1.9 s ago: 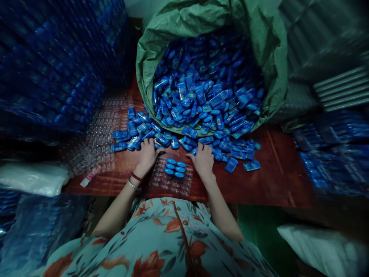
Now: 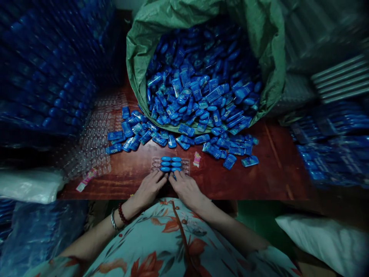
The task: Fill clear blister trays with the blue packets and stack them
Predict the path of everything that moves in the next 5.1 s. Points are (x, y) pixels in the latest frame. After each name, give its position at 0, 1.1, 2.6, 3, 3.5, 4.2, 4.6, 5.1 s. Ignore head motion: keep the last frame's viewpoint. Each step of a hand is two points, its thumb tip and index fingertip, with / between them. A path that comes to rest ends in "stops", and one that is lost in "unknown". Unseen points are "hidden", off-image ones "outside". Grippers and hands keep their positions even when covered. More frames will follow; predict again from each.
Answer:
blue packet: hidden (168, 142) (163, 176) (158, 180) stops
blue packet: hidden (203, 159) (173, 178) (168, 182) stops
blue packet: hidden hidden (154, 145) (154, 145) (148, 157) (140, 175) (137, 176) (155, 187)
blue packet: hidden hidden (179, 145) (179, 145) (179, 143) (195, 179) (198, 187) (174, 188)
left hand: (164, 182)/(170, 178) (165, 145)/(172, 138) (162, 189)/(170, 182) (149, 150)/(153, 147) (160, 138)/(159, 135) (136, 174)/(136, 167) (133, 180)/(134, 170) (149, 192)/(152, 185)
right hand: (174, 182)/(169, 178) (200, 159)/(202, 154) (177, 186)/(171, 181) (192, 157)/(184, 149) (182, 149)/(179, 138) (200, 177)/(198, 173) (197, 188)/(197, 183) (180, 190)/(175, 185)

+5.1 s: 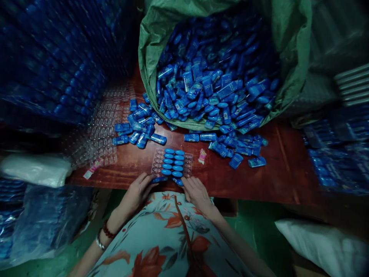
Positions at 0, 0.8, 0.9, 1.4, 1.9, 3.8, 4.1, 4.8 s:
blue packet: (160, 179) (163, 177) (163, 177) stops
blue packet: (159, 139) (159, 139) (159, 139) (161, 140) (161, 131) (158, 147) stops
blue packet: (191, 138) (191, 138) (191, 138) (190, 137) (198, 151) (190, 151) stops
blue packet: hidden hidden hidden hidden hidden hidden (151, 139) (143, 142)
blue packet: (208, 137) (208, 137) (208, 137) (208, 137) (208, 137) (200, 138) (200, 148) (194, 156)
left hand: (154, 183)/(157, 177) (166, 183)/(170, 181) (163, 183)/(172, 175) (158, 143)/(164, 137) (159, 137)/(166, 132) (150, 135)/(145, 133) (147, 141)/(148, 139) (147, 143)/(146, 139)
right hand: (185, 184)/(179, 179) (179, 181)/(177, 180) (177, 183)/(176, 176) (196, 139)/(190, 131) (202, 150)/(201, 144) (205, 140)/(206, 135) (200, 151)/(203, 145) (197, 160)/(195, 155)

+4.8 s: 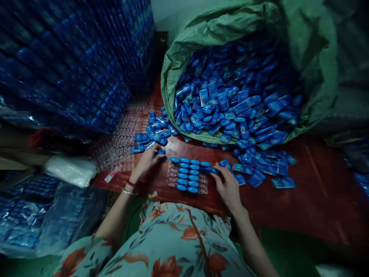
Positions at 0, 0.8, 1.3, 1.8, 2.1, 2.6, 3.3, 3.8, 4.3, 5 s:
blue packet: (161, 152) (163, 152) (163, 152) (163, 152) (163, 152) (163, 152) (161, 153) (172, 165) stops
blue packet: hidden (166, 132) (165, 165) (174, 167) (174, 164) (176, 159) stops
blue packet: hidden hidden (227, 167) (227, 167) (227, 167) (227, 167) (226, 164) (210, 177) (204, 174) (204, 171)
left hand: (164, 153)/(163, 149) (162, 140)/(167, 136) (164, 167)/(165, 165) (168, 167)/(175, 165) (168, 166)/(169, 163) (170, 161)/(174, 149) (161, 155)/(160, 152) (170, 168)/(175, 165) (171, 168)/(177, 171) (171, 168)/(175, 166)
right hand: (214, 174)/(211, 168) (216, 170)/(217, 165) (212, 173)/(205, 169) (208, 172)/(201, 170) (205, 174)/(201, 162) (201, 170)/(204, 153) (225, 165)/(229, 163) (212, 182)/(210, 176) (211, 177)/(200, 173) (212, 176)/(202, 169)

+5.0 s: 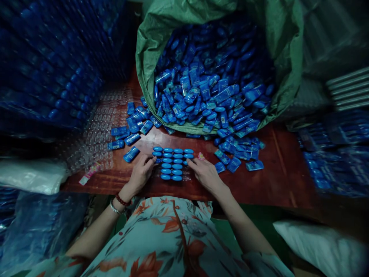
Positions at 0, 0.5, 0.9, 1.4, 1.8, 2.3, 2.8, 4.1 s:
blue packet: (131, 155) (131, 155) (131, 155) (133, 154) (138, 155) (133, 168) (153, 162) (154, 157)
blue packet: (220, 167) (220, 167) (220, 167) (218, 168) (217, 169) (210, 172) (188, 163) (186, 161)
blue packet: hidden hidden hidden hidden (132, 140) (132, 140) (132, 140) (143, 144)
left hand: (154, 163)/(158, 160) (154, 160)/(158, 162) (152, 160)/(157, 158) (141, 159)/(137, 151) (136, 159)/(134, 153) (132, 168)/(129, 162) (147, 167)/(154, 162) (143, 147)/(140, 142)
right hand: (194, 166)/(185, 161) (192, 164)/(185, 164) (192, 161)/(184, 157) (203, 163)/(198, 156) (226, 171)/(227, 168) (208, 167)/(213, 164) (194, 169)/(187, 164) (213, 156)/(215, 154)

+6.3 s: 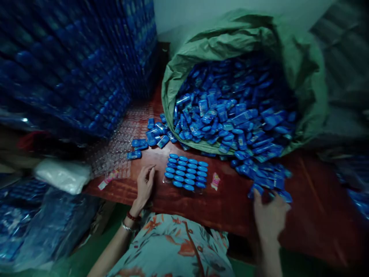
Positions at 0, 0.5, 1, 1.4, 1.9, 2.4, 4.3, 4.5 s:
clear blister tray: (186, 173) (186, 173) (186, 173) (186, 173) (186, 173) (186, 173) (140, 168) (131, 176)
blue packet: hidden (150, 141) (146, 149) (163, 181) (164, 182) (166, 178) hidden hidden
blue packet: (233, 188) (216, 185) (216, 200) (209, 195) (197, 192) (193, 187) hidden hidden
left hand: (153, 169)/(156, 165) (151, 145)/(149, 135) (147, 153)/(148, 146) (159, 184)/(160, 180) (159, 184)/(168, 180) (163, 184)/(170, 178) (132, 176)/(143, 168) (124, 185)/(129, 178)

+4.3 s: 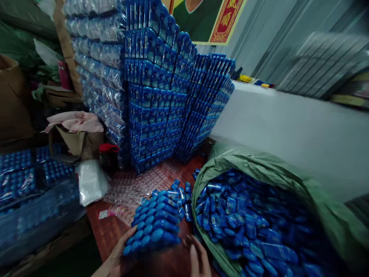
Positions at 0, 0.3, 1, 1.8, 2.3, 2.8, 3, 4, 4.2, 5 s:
clear blister tray: (153, 225) (134, 226) (138, 208) (166, 175) (178, 161) (172, 161) stops
clear blister tray: (170, 171) (170, 171) (176, 170) hidden hidden (196, 255) (187, 260) (181, 264) (178, 266) outside
left hand: (140, 227)/(148, 225) (122, 230)/(127, 225) (127, 213)/(128, 205) unknown
right hand: (176, 254)/(180, 231) (175, 194)/(174, 185) (180, 176)/(178, 171) unknown

